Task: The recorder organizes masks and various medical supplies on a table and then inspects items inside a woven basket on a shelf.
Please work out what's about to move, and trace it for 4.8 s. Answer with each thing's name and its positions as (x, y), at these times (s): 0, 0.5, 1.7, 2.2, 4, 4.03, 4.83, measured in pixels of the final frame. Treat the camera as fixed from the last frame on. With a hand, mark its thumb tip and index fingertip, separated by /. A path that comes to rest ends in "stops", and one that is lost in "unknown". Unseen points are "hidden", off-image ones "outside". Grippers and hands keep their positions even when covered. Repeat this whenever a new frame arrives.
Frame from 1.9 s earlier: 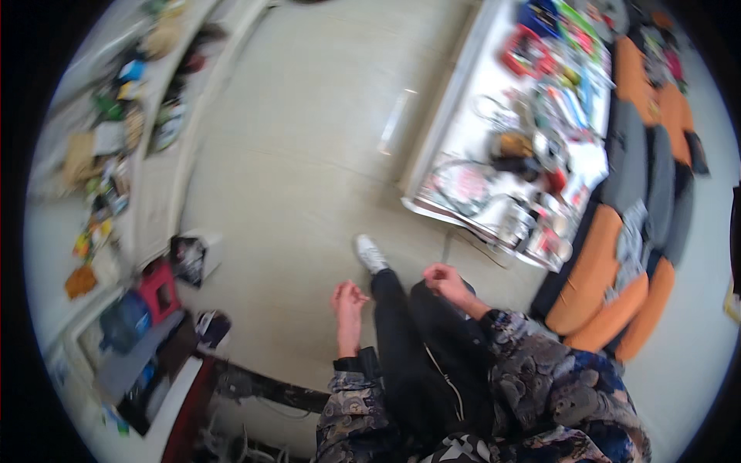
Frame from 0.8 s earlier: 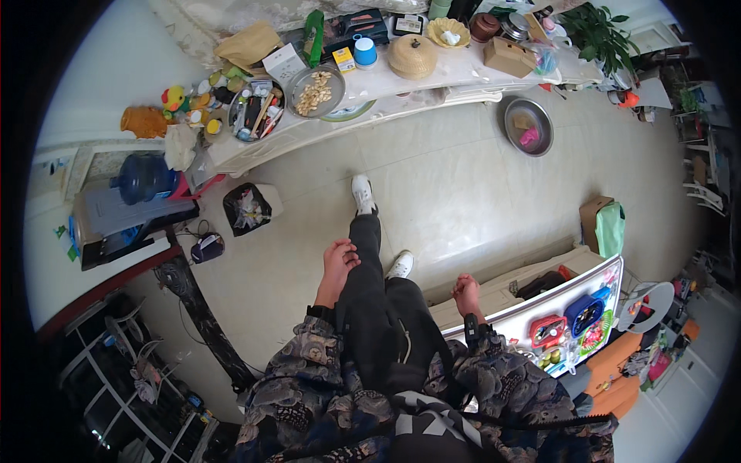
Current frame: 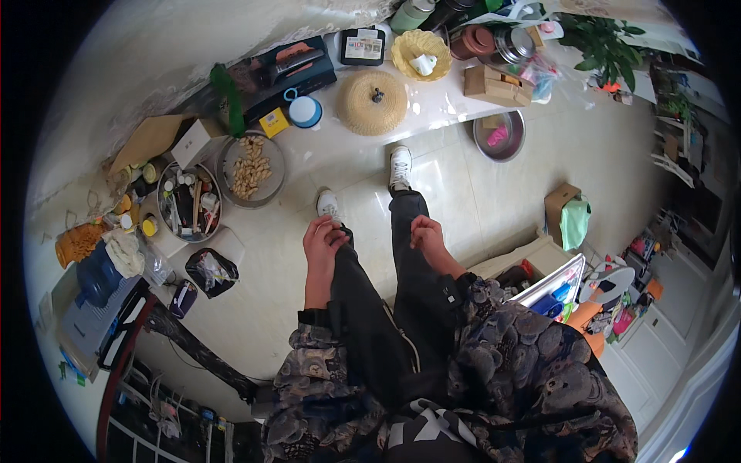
woven basket lid: (373, 101) (373, 101) (375, 98) (372, 98) (321, 172) (322, 170) (362, 112)
round woven basket with masks: (373, 109) (373, 109) (373, 109) (371, 109) (371, 113) (372, 112) (429, 122)
left hand: (328, 226)/(329, 218) (373, 122)/(357, 108) (361, 122)/(353, 115) (355, 131)/(340, 115) (313, 192)/(337, 182) (314, 191)/(337, 181) (344, 135)/(372, 133)
right hand: (414, 233)/(413, 230) (455, 185)/(454, 180) (413, 134)/(414, 130) (400, 124)/(401, 108) (388, 136)/(395, 120) (389, 135)/(395, 119) (441, 150)/(440, 140)

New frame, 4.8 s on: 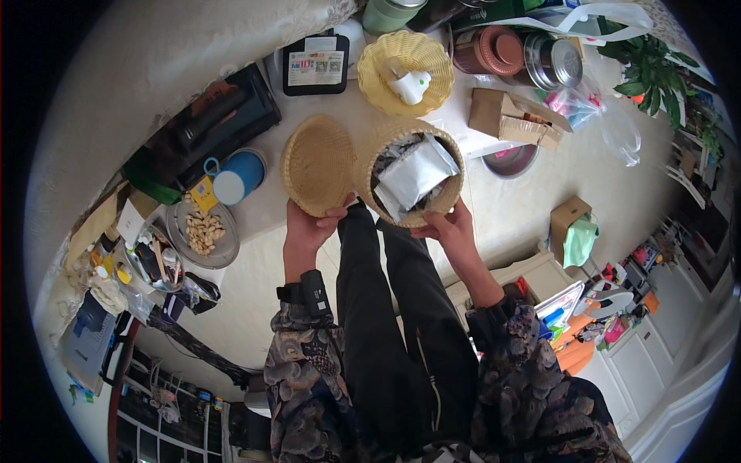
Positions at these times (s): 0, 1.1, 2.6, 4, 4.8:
round woven basket with masks: (413, 174) (380, 213) (252, 311) (205, 309) (191, 301)
left hand: (303, 182)/(340, 177) (350, 245)/(345, 207) (265, 333)/(250, 310) (215, 333)/(210, 314) (202, 322)/(198, 303)
right hand: (428, 212)/(429, 192) (415, 240)/(421, 199) (297, 290)/(322, 302) (194, 287)/(186, 283) (156, 258)/(153, 250)

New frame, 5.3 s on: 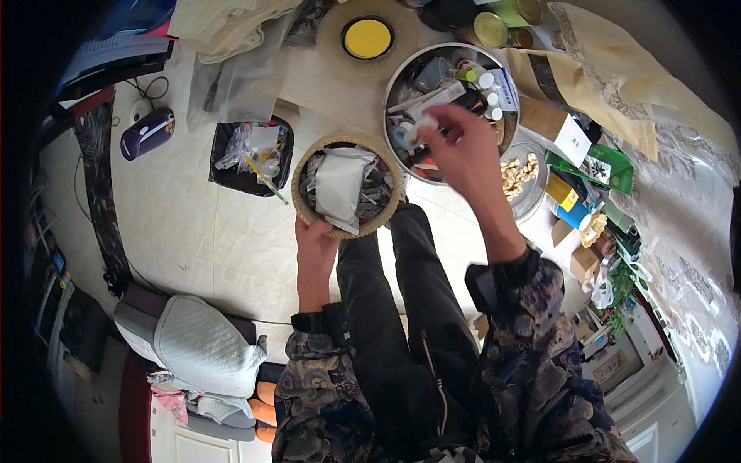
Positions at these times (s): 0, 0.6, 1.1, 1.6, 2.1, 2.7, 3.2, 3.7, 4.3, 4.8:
tiny white bottle: (426, 125) (380, 207) (359, 203) (367, 205) (368, 206) (366, 205) (366, 206) (365, 203) (361, 202) (358, 202)
purple tube: hidden hidden hidden hidden hidden (408, 147) (425, 154) (423, 185) (381, 185) (367, 187)
right hand: (426, 130)/(431, 116) (385, 215)/(388, 199) (412, 192)/(415, 190) (440, 163)/(436, 146) (404, 155)/(417, 148) (395, 152)/(410, 150) (422, 164)/(427, 159) (426, 202)/(426, 183) (380, 196)/(393, 177) (403, 148)/(410, 147)

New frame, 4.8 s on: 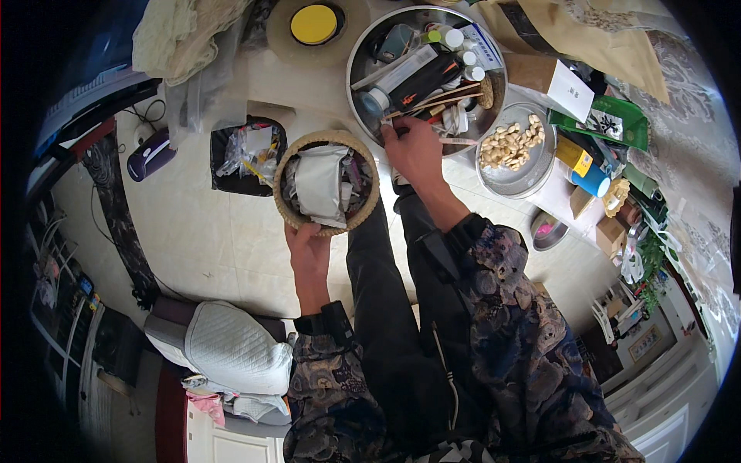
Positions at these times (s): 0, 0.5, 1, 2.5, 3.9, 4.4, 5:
round woven basket with masks: (326, 183) (325, 180) (335, 170) (324, 179) (311, 169) stops
tiny white bottle: (347, 191) (346, 189) hidden (343, 191) (333, 182) (325, 180) (331, 180)
purple tube: (355, 175) (355, 172) hidden (357, 175) (346, 165) stops
white and purple sachet: (389, 127) (394, 155) (314, 170) (288, 179) (275, 171) (268, 170) (274, 167)
long translucent packet: (374, 76) (374, 76) (374, 76) (374, 76) (374, 76) (405, 96) (411, 117)
left hand: (316, 227)/(299, 193) (316, 223)/(295, 188) (330, 213)/(302, 182) (313, 224)/(294, 188) (296, 215)/(278, 177) stops
right hand: (385, 129)/(395, 126) (402, 178)/(403, 183) (319, 196)/(332, 198) (479, 133)/(478, 149) (396, 91)/(390, 71) (418, 88)/(412, 86) (411, 122)/(415, 104)

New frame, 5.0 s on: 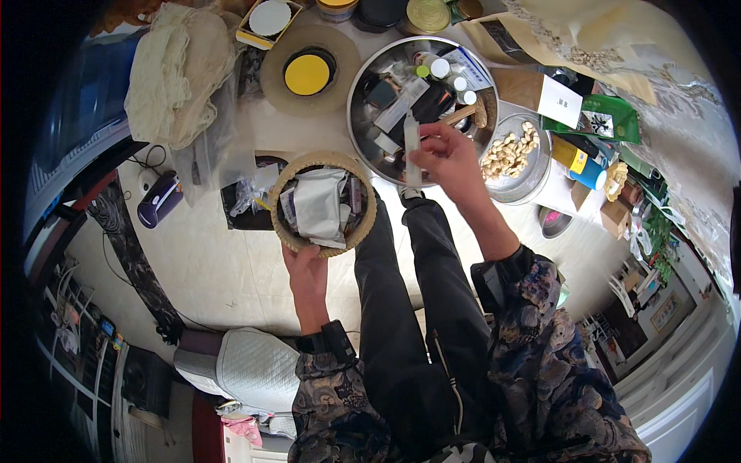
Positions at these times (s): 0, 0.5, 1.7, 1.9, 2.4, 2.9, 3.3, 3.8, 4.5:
round woven basket with masks: (323, 204) (325, 204) (325, 205) (325, 205) (324, 204) (326, 205) (332, 203) (340, 195) (347, 188)
tiny white bottle: (345, 213) (347, 214) (347, 214) (346, 214) (345, 214) (348, 216) (353, 214) (366, 208) hidden
purple tube: (355, 196) (358, 196) (357, 197) (357, 196) (356, 196) (360, 198) (367, 195) (378, 187) hidden
white and purple sachet: (289, 208) (291, 209) (291, 210) (290, 208) (286, 205) (287, 205) (291, 202) (297, 196) (307, 193)
long translucent packet: (412, 150) (404, 158) (407, 173) (407, 173) (407, 173) (407, 173) (407, 173) (407, 173) hidden
slim white medicine bottle: hidden hidden hidden hidden hidden (456, 72) hidden hidden (385, 183)
small bottle with green cap: (423, 72) (423, 72) (425, 51) (424, 57) stops
left hand: (316, 247)/(295, 213) (319, 249)/(297, 214) (317, 248)/(296, 215) (320, 249)/(297, 214) (318, 251)/(295, 214) (318, 252)/(294, 215) (324, 252)/(298, 212) (334, 247)/(310, 208) (351, 240)/(322, 199)
right hand: (413, 155)/(414, 134) (407, 175)/(415, 163) (410, 101)/(424, 69) (410, 102)/(417, 76) (431, 81)/(438, 53) (459, 76)/(459, 58) (445, 75)/(450, 63) (445, 64)/(441, 55) (393, 198)/(408, 190)

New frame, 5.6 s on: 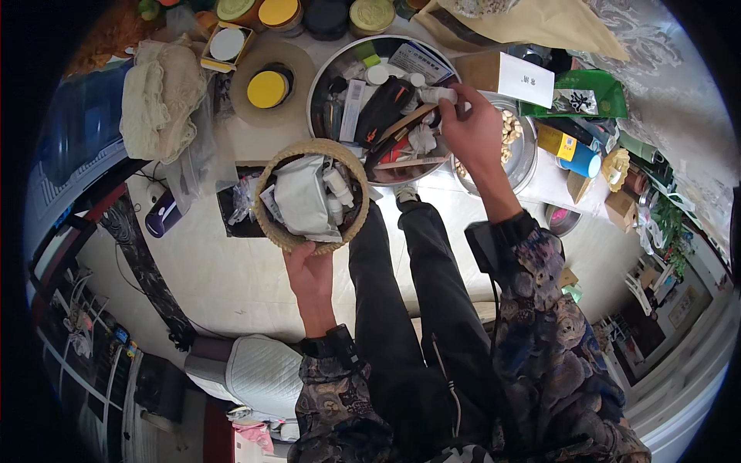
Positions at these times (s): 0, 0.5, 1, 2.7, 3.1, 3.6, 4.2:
round woven basket with masks: (311, 197) (319, 189) (322, 194) (315, 193) (327, 192) (340, 191) (336, 194)
purple tube: (347, 182) hidden hidden (354, 178) (367, 180) hidden hidden
white and purple sachet: (271, 204) (279, 195) (283, 198) (274, 195) (284, 192) (296, 187) (295, 189)
slim white medicine bottle: (337, 185) (347, 178) (347, 175) (338, 178) (350, 177) (364, 173) (358, 176)
white pill bottle: (437, 96) (386, 174) (353, 215) (348, 205) (361, 205) (373, 209) (368, 214)
white pill bottle with yellow label: (417, 80) (417, 80) (417, 80) (451, 98) (415, 164) (397, 188) (387, 190)
left hand: (311, 245)/(292, 210) (318, 239)/(295, 204) (321, 241)/(299, 205) (311, 240)/(294, 207) (323, 241)/(304, 203) (332, 242)/(313, 199) (329, 242)/(308, 200)
right hand: (445, 102)/(455, 89) (403, 177)/(398, 152) (367, 215)/(358, 203) (454, 104)/(461, 92) (414, 183)/(427, 169) (398, 210)/(411, 191) (386, 214)/(402, 194)

